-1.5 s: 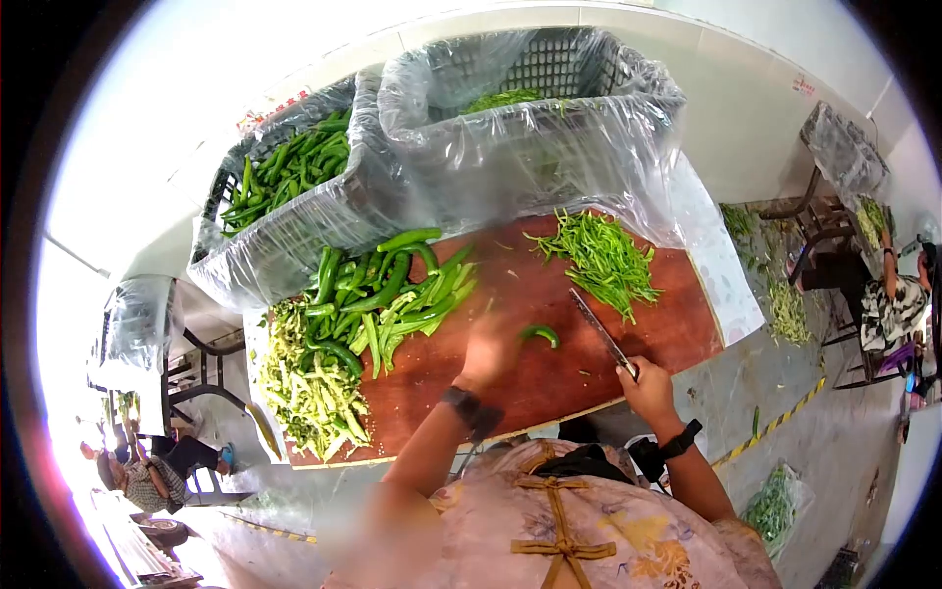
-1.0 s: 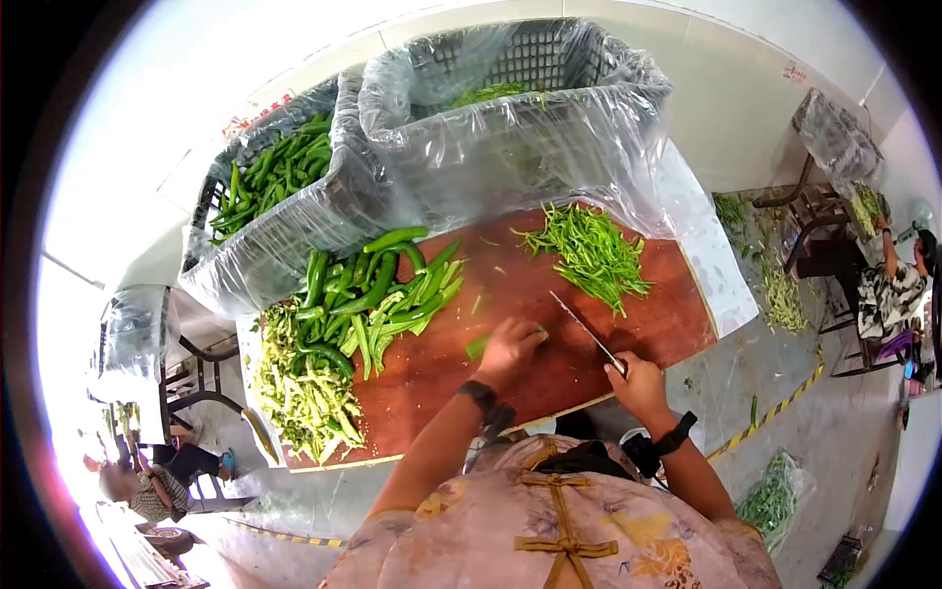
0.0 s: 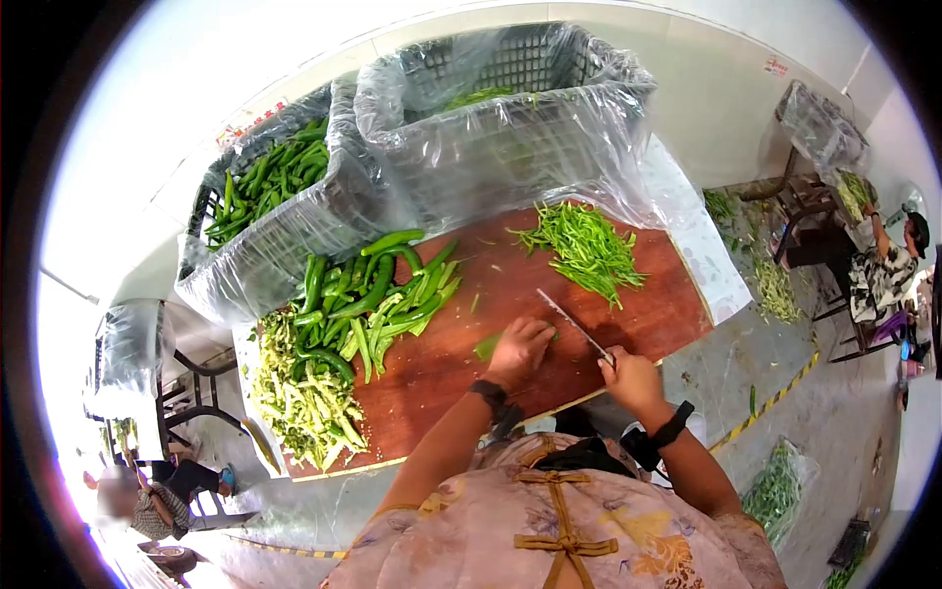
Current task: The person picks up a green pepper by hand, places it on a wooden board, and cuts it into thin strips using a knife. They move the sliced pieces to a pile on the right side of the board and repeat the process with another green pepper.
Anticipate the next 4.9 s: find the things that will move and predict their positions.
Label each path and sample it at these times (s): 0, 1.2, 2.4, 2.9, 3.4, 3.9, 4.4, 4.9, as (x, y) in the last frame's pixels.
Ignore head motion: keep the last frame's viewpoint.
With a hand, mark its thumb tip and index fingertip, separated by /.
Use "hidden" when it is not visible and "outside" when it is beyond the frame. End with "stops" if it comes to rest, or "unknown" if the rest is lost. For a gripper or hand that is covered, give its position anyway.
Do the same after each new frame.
steel kitchen cleaver: (575, 325) (579, 308) (586, 273) (598, 292) (577, 326) (561, 315) (569, 320) (557, 309)
left hand: (543, 342)/(554, 330) (542, 336)/(550, 327) (542, 336)/(552, 325) (545, 335)/(554, 325) (559, 332)/(567, 322) stops
right hand: (602, 358)/(611, 356) (605, 337)/(616, 317) (606, 297)/(614, 293) (627, 319)/(633, 310) (606, 360)/(617, 357) (590, 350)/(602, 349) (599, 351)/(609, 358) (588, 341)/(600, 345)

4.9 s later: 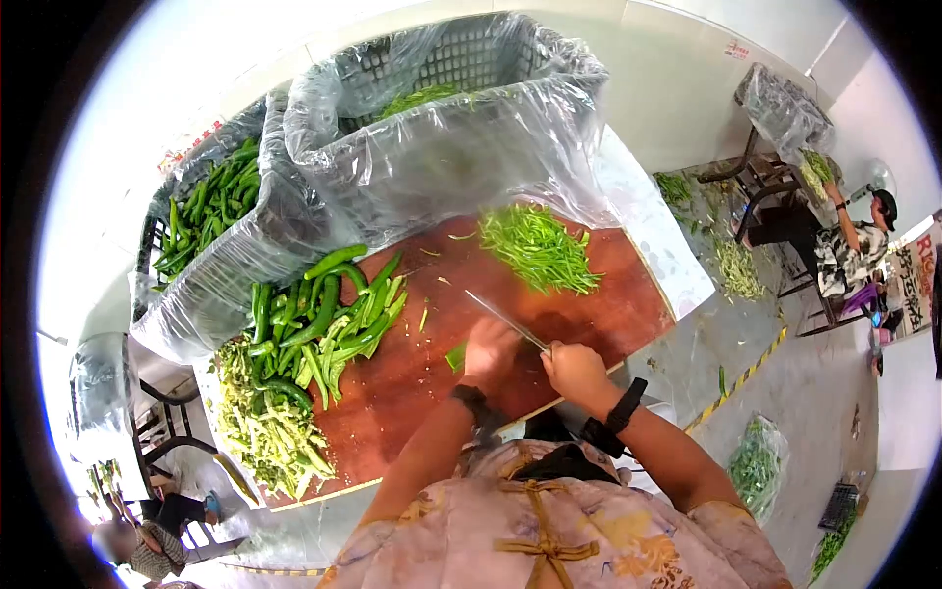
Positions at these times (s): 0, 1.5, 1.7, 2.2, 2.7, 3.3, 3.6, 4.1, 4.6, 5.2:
steel kitchen cleaver: (508, 321) (509, 304) (517, 304) (524, 333) (521, 295) (516, 325) (504, 319) (503, 304) (527, 325) (516, 305)
right hand: (543, 352)/(556, 355) (536, 339)/(547, 343) (545, 338)/(556, 342) (557, 368)/(569, 371) (541, 334)/(553, 339) (550, 358)/(564, 363) (541, 350)/(555, 353) (530, 333)/(545, 337) (565, 351)/(581, 355) (549, 335)/(563, 337)

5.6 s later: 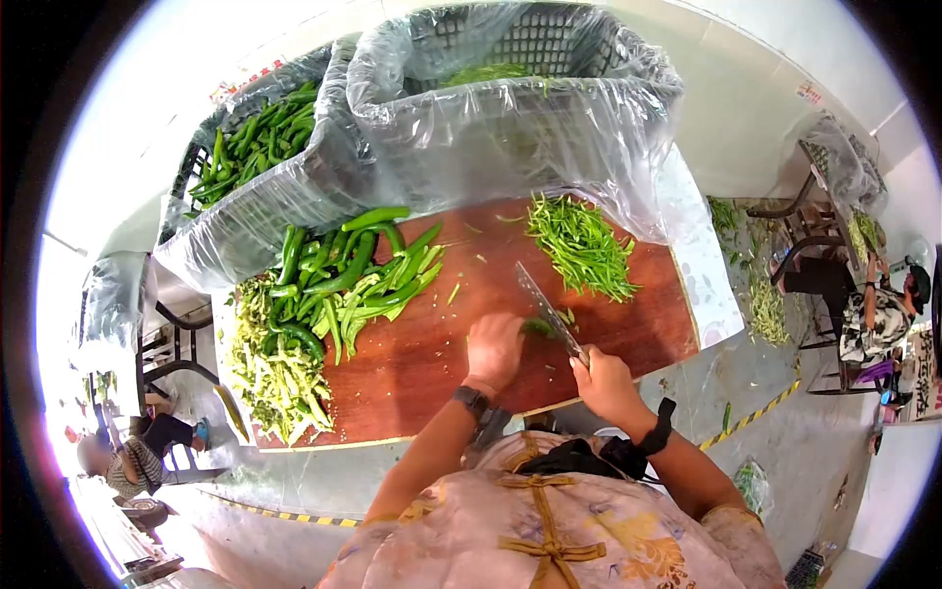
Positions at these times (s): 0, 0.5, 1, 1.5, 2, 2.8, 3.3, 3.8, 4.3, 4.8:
steel kitchen cleaver: (549, 311) (508, 297) (504, 293) (487, 277) (609, 318) (597, 329) (590, 339) (553, 331) (542, 324) (551, 328)
green pepper piece: (525, 327) (511, 312) (510, 311) (493, 333) (469, 326) (458, 331) (512, 326) stops
left hand: (521, 334)/(520, 319) (508, 329)/(509, 325) (505, 328)/(508, 316) (508, 336)/(512, 331) (531, 317)/(539, 300) (397, 326)/(392, 314) (505, 337)/(509, 322) (540, 340)/(544, 326) stops
right hand: (573, 358)/(584, 363) (531, 340)/(544, 344) (530, 333)/(541, 340) (514, 318)/(525, 324) (624, 366)/(629, 370) (618, 365)/(624, 363) (615, 374)/(624, 376) (585, 361)/(592, 355) stops

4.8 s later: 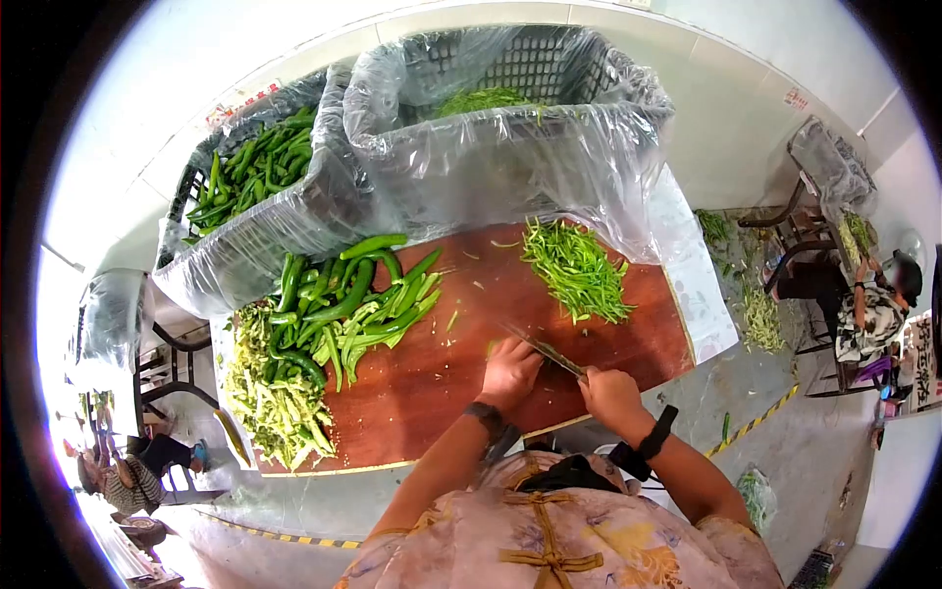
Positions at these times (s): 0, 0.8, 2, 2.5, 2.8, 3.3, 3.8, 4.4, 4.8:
steel kitchen cleaver: (549, 352) (548, 353) (522, 314) (537, 350) (531, 315) (532, 342) (539, 352) (526, 317) (538, 351)
right hand: (580, 378)/(589, 376) (584, 384)/(591, 383) (556, 349)/(564, 350) (571, 380)/(580, 380) (557, 352)/(567, 353) (566, 375)/(577, 375) (575, 387)/(584, 386) (557, 351)/(568, 352) (573, 381)/(581, 381)

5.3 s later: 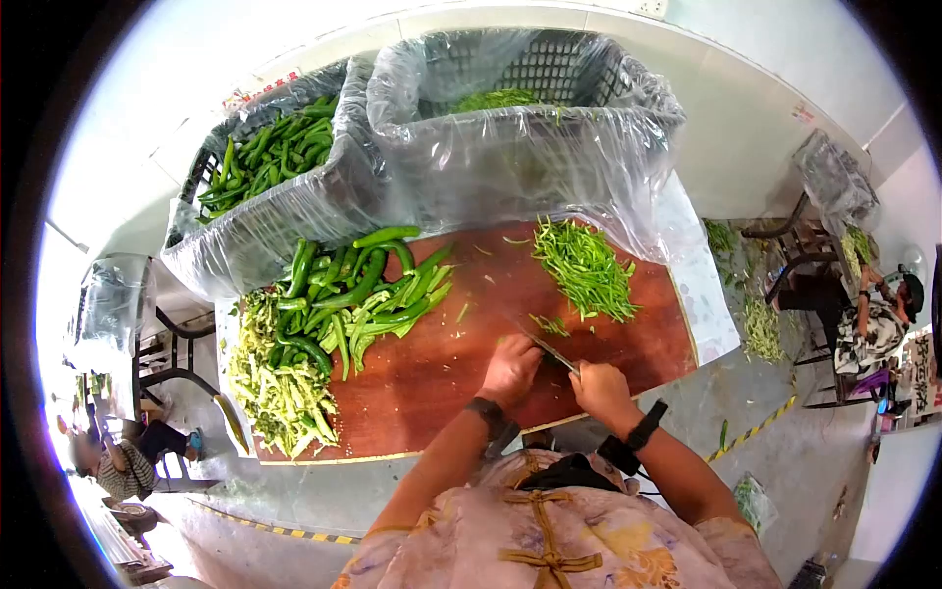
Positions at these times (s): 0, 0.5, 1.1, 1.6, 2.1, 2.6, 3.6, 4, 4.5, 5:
steel kitchen cleaver: (543, 345) (527, 325) (543, 345) (534, 342) (531, 319) (547, 358) (512, 322) (539, 351) (536, 347) (545, 324)
right hand: (571, 373)/(578, 370) (559, 361)/(569, 365) (577, 380)/(584, 380) (566, 373)/(575, 376) (564, 356)/(573, 361) (580, 392)/(590, 392) (546, 354)/(556, 357) (570, 381)/(580, 381) (565, 384)/(576, 388) (569, 358)/(579, 359)

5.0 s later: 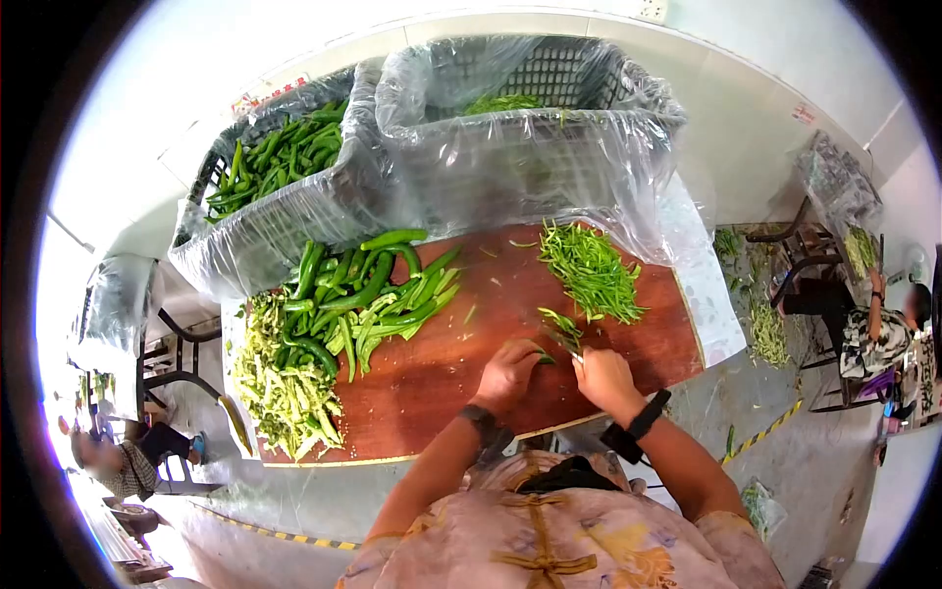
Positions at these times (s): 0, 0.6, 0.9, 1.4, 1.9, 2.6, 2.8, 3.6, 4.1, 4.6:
steel kitchen cleaver: (552, 325) (555, 356) (573, 322) (557, 361) (527, 337) (553, 357) (544, 349) (548, 354) (548, 350) (540, 352)
right hand: (575, 360)/(586, 361) (585, 384)/(595, 386) (600, 360)/(611, 362) (590, 393)/(600, 394) (565, 366)/(573, 370) (586, 387)/(597, 389) (576, 378)/(587, 379) (582, 386)/(593, 388) (570, 368)/(581, 370) (572, 381)/(582, 383)

